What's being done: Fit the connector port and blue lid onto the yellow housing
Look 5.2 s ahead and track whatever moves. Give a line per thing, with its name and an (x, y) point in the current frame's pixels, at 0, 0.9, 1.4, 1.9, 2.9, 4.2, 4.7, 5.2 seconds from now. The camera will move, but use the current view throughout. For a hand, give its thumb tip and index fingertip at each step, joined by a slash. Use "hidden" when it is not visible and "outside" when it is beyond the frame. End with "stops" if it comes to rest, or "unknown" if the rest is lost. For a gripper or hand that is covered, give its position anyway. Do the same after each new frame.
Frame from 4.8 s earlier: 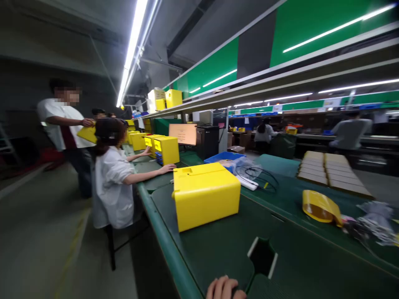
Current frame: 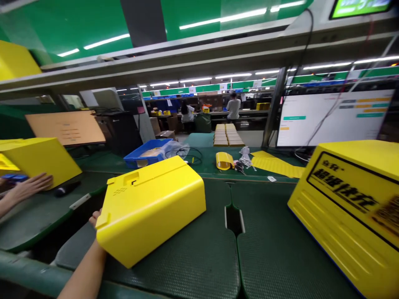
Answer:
yellow plastic housing: hidden (151, 207) (153, 209) (169, 224) (173, 222) hidden (216, 205) (216, 205)
small yellow oval sticker: hidden hidden hidden (287, 233) hidden hidden hidden (283, 212)

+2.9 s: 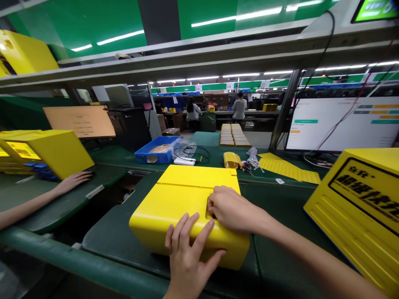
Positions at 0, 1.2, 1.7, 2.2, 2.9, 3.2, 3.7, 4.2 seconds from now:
yellow plastic housing: (190, 214) hidden (234, 201) (234, 201) (272, 221) (270, 221) stops
right hand: (212, 208)/(214, 214) (223, 201)/(219, 200) (259, 206)/(250, 203) (306, 216)/(303, 216) (299, 224)/(299, 230) (300, 224)/(300, 229) (308, 223)/(294, 225) (304, 230)/(300, 235)

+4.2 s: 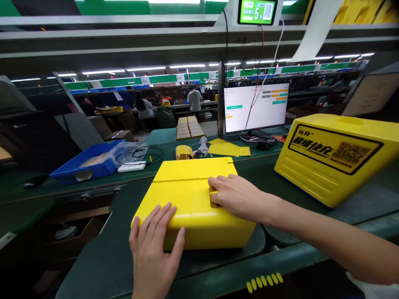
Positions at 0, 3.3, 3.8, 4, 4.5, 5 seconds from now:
yellow plastic housing: (193, 205) (174, 193) (167, 195) (157, 202) (109, 247) (148, 223)
blue plastic lid: hidden hidden hidden hidden (141, 143) (136, 164)
left hand: (180, 232)/(177, 211) (327, 238)/(352, 219) (163, 164)/(164, 154) (159, 188)/(162, 171) (57, 171)/(30, 135) (90, 168)/(69, 157)

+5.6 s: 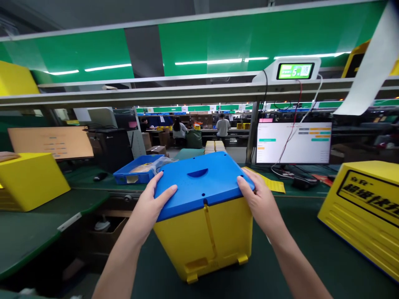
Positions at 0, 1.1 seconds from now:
yellow plastic housing: (206, 228) (220, 220)
blue plastic lid: (201, 181) (207, 192)
left hand: (175, 182)/(163, 172) (181, 143)/(170, 129)
right hand: (240, 178)/(239, 169) (195, 245)/(201, 220)

